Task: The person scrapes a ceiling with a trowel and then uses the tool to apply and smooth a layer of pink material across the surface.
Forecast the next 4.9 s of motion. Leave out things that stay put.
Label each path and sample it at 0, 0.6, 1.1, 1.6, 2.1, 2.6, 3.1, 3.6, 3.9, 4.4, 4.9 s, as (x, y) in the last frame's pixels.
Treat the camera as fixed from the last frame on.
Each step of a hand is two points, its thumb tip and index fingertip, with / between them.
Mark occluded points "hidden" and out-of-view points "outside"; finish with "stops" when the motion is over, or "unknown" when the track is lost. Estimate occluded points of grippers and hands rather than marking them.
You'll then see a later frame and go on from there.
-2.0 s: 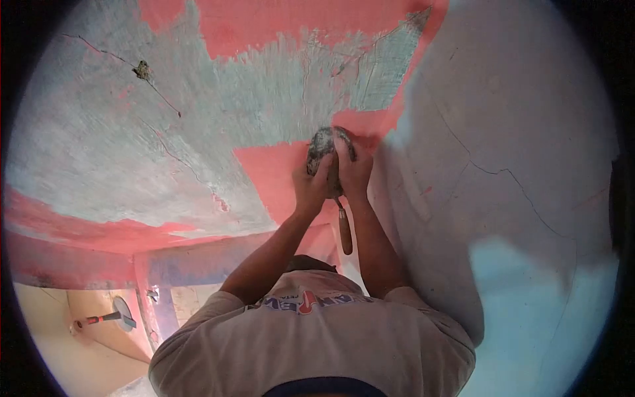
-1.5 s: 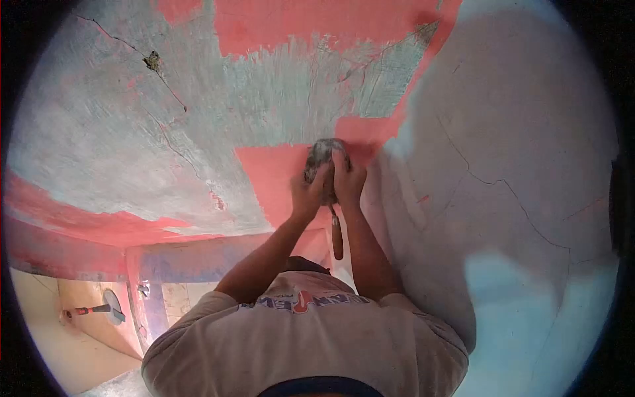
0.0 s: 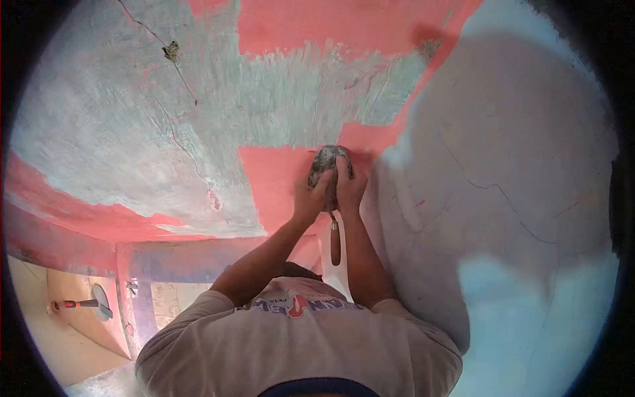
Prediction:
oval metal trowel with wooden handle: (330, 177) (338, 155) (334, 172) (332, 176) (337, 162) (346, 147) (351, 135) (332, 224) (306, 215) (185, 243) (160, 302)
left hand: (330, 168)/(329, 175) (334, 155)/(335, 160) (333, 165)/(331, 175) (332, 172)/(330, 176) (337, 161)/(334, 160) (342, 148)/(341, 152) (350, 132)/(348, 140) (193, 287)/(185, 283) (209, 310)/(211, 316) (209, 300)/(211, 303) (185, 328)/(188, 335)
right hand: (340, 158)/(341, 154) (349, 138)/(346, 141) (345, 154)/(345, 150) (345, 157)/(343, 153) (349, 143)/(347, 141) (356, 130)/(350, 127) (369, 109)/(362, 108) (337, 208)/(322, 212) (316, 201)/(316, 200) (234, 234)/(233, 226) (296, 219)/(286, 196)

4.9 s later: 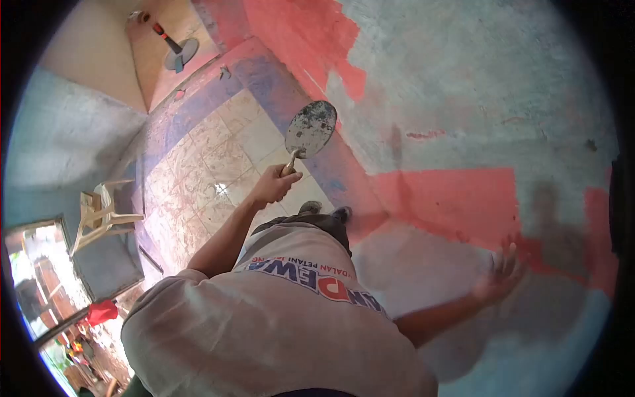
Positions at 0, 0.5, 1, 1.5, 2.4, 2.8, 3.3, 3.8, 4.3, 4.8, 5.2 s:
oval metal trowel with wooden handle: (310, 131) (221, 195) (335, 161) (483, 242) (497, 238) (496, 240) (498, 240) (506, 244) (501, 242) (507, 244) (513, 245)
left hand: (299, 174)/(292, 180) (204, 185)/(198, 184) (308, 185)/(302, 187) (442, 258)/(440, 255) (504, 237)/(501, 236) (503, 236)/(501, 234) (506, 237)/(503, 235) (513, 241)/(510, 240) (508, 238)/(503, 238) (516, 242)/(513, 238) (521, 241)/(517, 239)
right hand: (501, 250)/(507, 232) (414, 245)/(417, 237) (396, 221)/(398, 213) (496, 248)/(502, 248) (508, 240)/(504, 237) (510, 241)/(503, 239) (512, 242)/(508, 239) (518, 245)/(513, 243) (515, 244)/(508, 242) (519, 246)/(515, 241) (525, 248)/(520, 243)

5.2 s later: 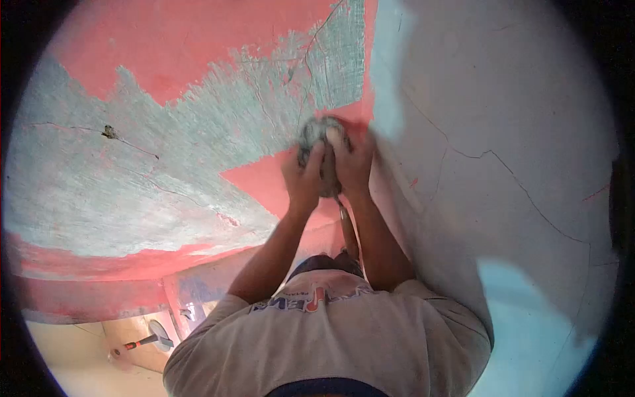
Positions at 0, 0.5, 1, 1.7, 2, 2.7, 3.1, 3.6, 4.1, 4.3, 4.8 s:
oval metal trowel with wooden handle: (325, 157) (326, 152) (324, 161) (323, 162) (328, 168) (329, 169) (329, 155) (326, 169) (327, 157) (326, 170) (327, 149)
left hand: (317, 147)/(319, 146) (318, 141)/(321, 146) (316, 148)/(319, 153) (313, 152)/(318, 152) (327, 165)/(331, 164) (334, 179)/(335, 173) (334, 167)/(336, 163) (331, 177)/(331, 172) (333, 170)/(336, 167) (331, 175)/(332, 169) (333, 164)/(334, 158)
right hand: (332, 134)/(331, 136) (332, 129)/(331, 136) (329, 138)/(329, 142) (333, 156)/(329, 155) (340, 164)/(337, 158) (340, 162)/(335, 164) (339, 152)/(334, 154) (338, 159)/(332, 160) (340, 152)/(333, 149) (338, 158)/(332, 156) (341, 147)/(333, 145)

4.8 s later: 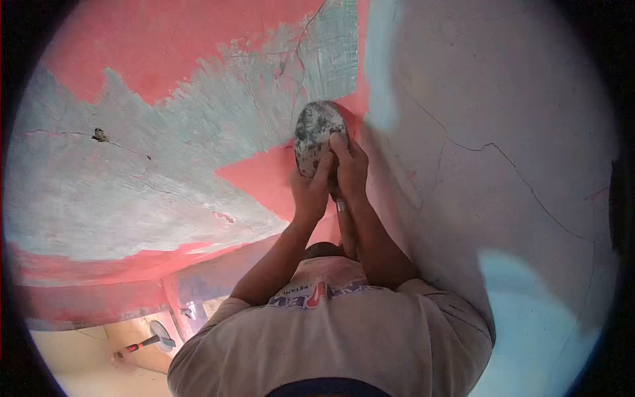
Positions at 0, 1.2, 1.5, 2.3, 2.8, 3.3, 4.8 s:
oval metal trowel with wooden handle: (320, 143) (320, 153) (320, 148) (328, 163) (329, 160) (328, 164) (331, 159)
left hand: (327, 158)/(328, 153) (327, 164)/(327, 158) (328, 161)/(328, 155) (334, 174)/(334, 168) (333, 169)/(335, 164) (334, 176)/(334, 169) (335, 167)/(336, 163)
right hand: (336, 141)/(327, 139) (333, 143)/(326, 142) (334, 141)/(328, 139) (339, 155)/(333, 155) (341, 153)/(335, 155) (340, 158)/(336, 160) (343, 151)/(337, 156)

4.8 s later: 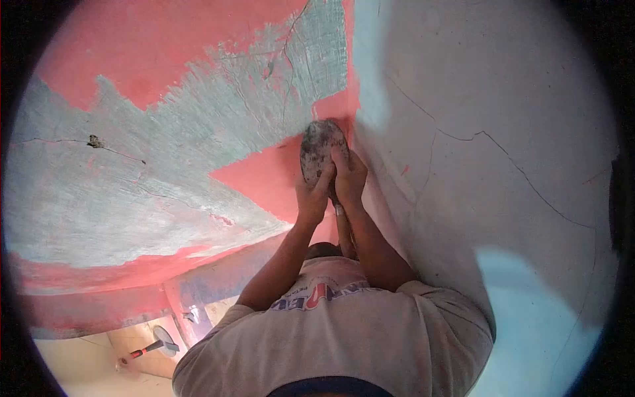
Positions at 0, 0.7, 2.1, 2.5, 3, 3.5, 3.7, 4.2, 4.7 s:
right hand: (336, 148)/(331, 154) (336, 143)/(331, 147) (333, 138)/(329, 137) (336, 155)/(332, 158) (333, 151)/(329, 156) (333, 150)/(331, 156) (333, 147)/(331, 154) (334, 150)/(331, 156) (335, 139)/(332, 145)

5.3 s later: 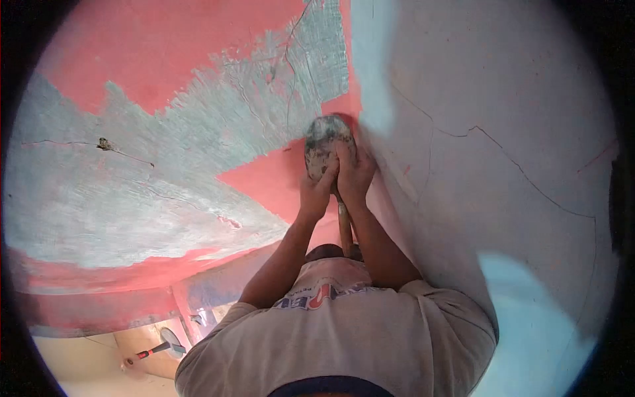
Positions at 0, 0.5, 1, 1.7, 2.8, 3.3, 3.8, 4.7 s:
oval metal trowel with wooden handle: (329, 152) (323, 147) (320, 156) (319, 157) (327, 149) (324, 172) (332, 160) (329, 146)
left hand: (333, 164)/(337, 159) (330, 161)/(332, 156) (326, 166)/(330, 165) (324, 167)/(326, 165) (330, 158)/(333, 155) (316, 177)/(325, 174) (335, 166)/(338, 162) (330, 153)/(334, 151)
right hand: (340, 143)/(340, 143) (335, 136)/(332, 139) (330, 146)/(327, 145) (329, 146)/(326, 145) (337, 138)/(336, 131) (336, 165)/(327, 166) (344, 156)/(336, 157) (339, 142)/(333, 146)

